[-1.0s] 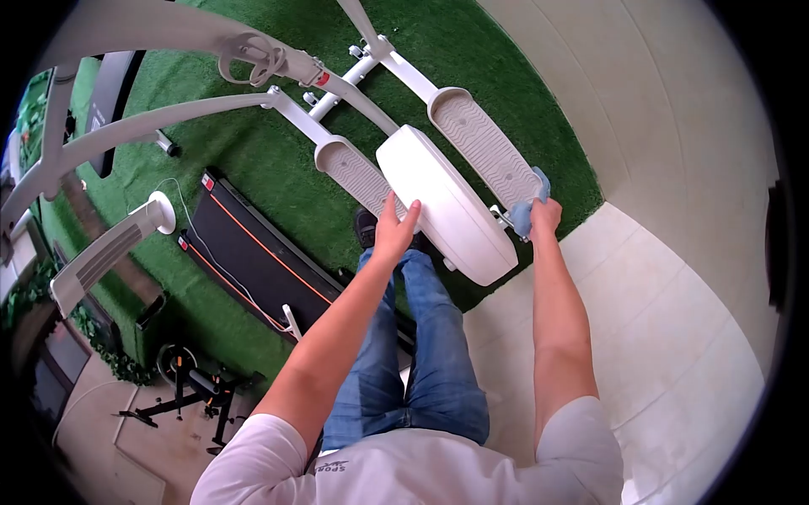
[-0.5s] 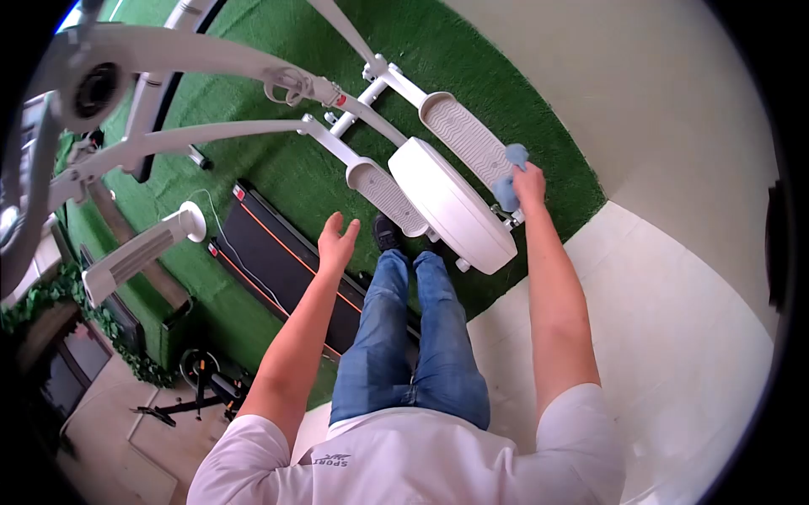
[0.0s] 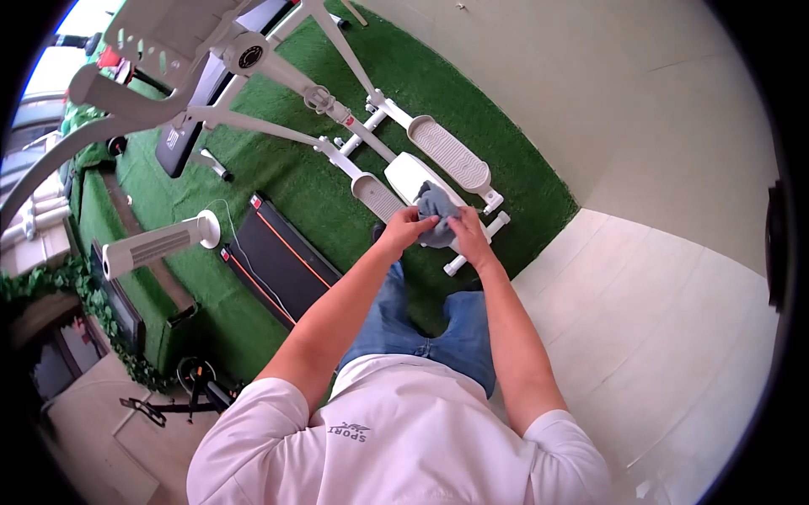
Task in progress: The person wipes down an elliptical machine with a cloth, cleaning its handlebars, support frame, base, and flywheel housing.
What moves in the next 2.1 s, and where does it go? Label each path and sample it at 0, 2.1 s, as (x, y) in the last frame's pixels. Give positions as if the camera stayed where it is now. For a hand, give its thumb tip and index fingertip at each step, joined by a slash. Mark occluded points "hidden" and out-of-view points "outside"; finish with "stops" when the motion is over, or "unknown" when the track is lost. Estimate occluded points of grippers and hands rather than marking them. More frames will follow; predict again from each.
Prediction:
blue-gray cleaning cloth: (435, 213) (462, 289)
left hand: (434, 213)/(434, 212) (459, 285)/(482, 255)
right hand: (449, 215)/(448, 209) (476, 251)/(465, 247)

